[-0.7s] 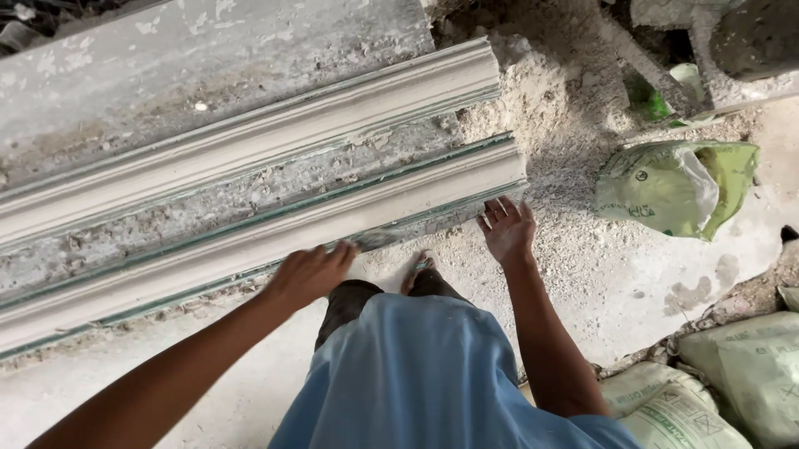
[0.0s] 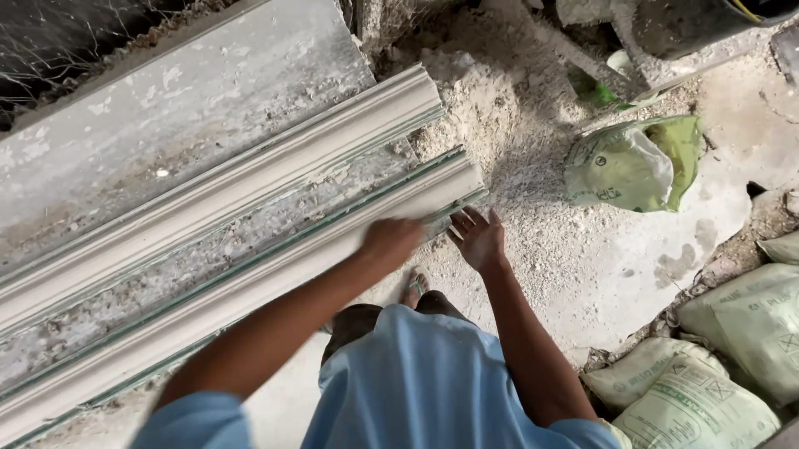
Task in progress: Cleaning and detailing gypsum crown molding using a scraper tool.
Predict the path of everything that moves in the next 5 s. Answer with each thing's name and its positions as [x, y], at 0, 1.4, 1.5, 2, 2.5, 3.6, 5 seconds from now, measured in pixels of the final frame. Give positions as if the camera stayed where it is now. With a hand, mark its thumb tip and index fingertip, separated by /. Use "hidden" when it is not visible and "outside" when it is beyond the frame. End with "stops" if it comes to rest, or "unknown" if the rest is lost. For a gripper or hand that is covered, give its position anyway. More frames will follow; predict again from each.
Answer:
metal scraper with dark handle: [431, 226] [460, 207] [437, 226] [371, 273] [393, 266] [269, 339] [167, 355]
left hand: [410, 240]/[406, 243] [445, 227]/[444, 216] [419, 250]/[420, 231] [365, 300]/[361, 284] [379, 284]/[371, 266] [290, 340]/[286, 329] [175, 356]/[187, 357]
right hand: [491, 208]/[462, 204] [487, 217]/[469, 211] [493, 230]/[487, 224] [387, 296]/[385, 270] [415, 273]/[400, 253] [308, 340]/[274, 317] [272, 311]/[279, 295]

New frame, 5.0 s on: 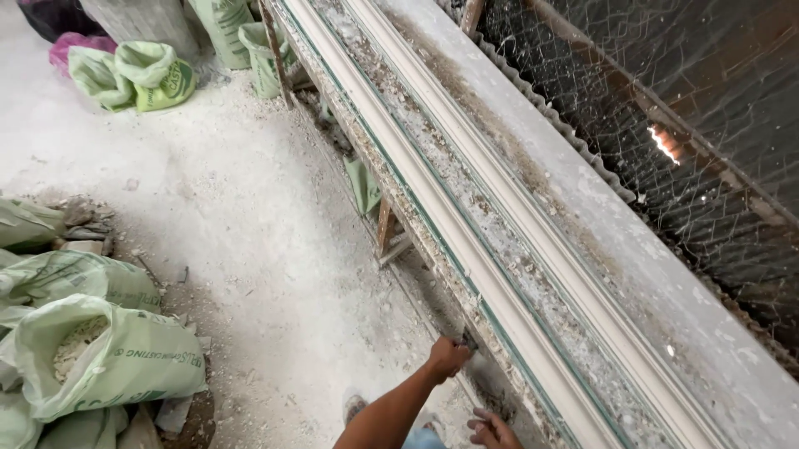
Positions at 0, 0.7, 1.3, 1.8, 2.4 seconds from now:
metal scraper with dark handle: [467, 343] [398, 396] [343, 251] [300, 191] [290, 87]
left hand: [468, 352]/[464, 360] [399, 401]/[386, 392] [337, 263]/[340, 273] [300, 200]/[303, 205] [292, 91]/[289, 92]
right hand: [479, 420]/[479, 413] [469, 386]/[461, 381] [375, 281]/[370, 281] [342, 184]/[337, 185] [331, 64]/[333, 76]

